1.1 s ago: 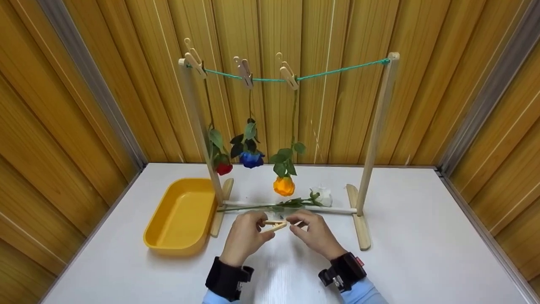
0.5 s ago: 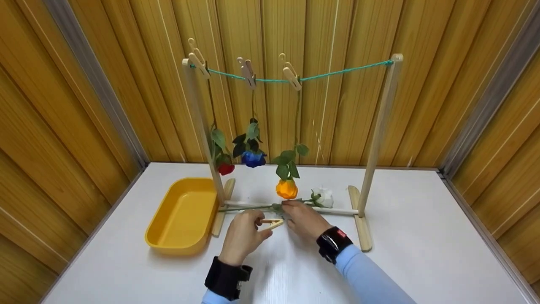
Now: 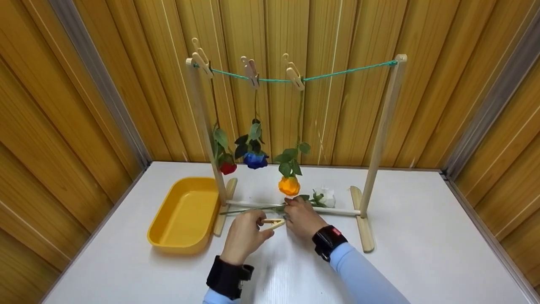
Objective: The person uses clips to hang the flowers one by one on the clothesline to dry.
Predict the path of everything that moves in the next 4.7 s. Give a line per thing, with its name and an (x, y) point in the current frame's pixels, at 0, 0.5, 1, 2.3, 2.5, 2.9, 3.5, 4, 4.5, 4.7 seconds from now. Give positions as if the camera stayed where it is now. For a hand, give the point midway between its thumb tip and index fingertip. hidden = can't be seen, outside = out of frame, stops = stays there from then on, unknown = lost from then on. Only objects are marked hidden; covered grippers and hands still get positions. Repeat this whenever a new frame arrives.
white rose with green stem: (307, 202) (308, 202) (320, 213) (332, 239) (333, 240) (336, 239) (324, 221) (330, 200) (340, 210) hidden
beige clothespin: (274, 224) (274, 224) (274, 223) (273, 224) (273, 224) (272, 222) (270, 217) (275, 211) (288, 179) hidden
left hand: (276, 230) (274, 232) (275, 231) (274, 229) (273, 229) (272, 227) (273, 219) (280, 210) (294, 179) unknown
right hand: (291, 220) (292, 220) (295, 224) (296, 243) (298, 241) (300, 237) (315, 218) (330, 202) (340, 190) unknown

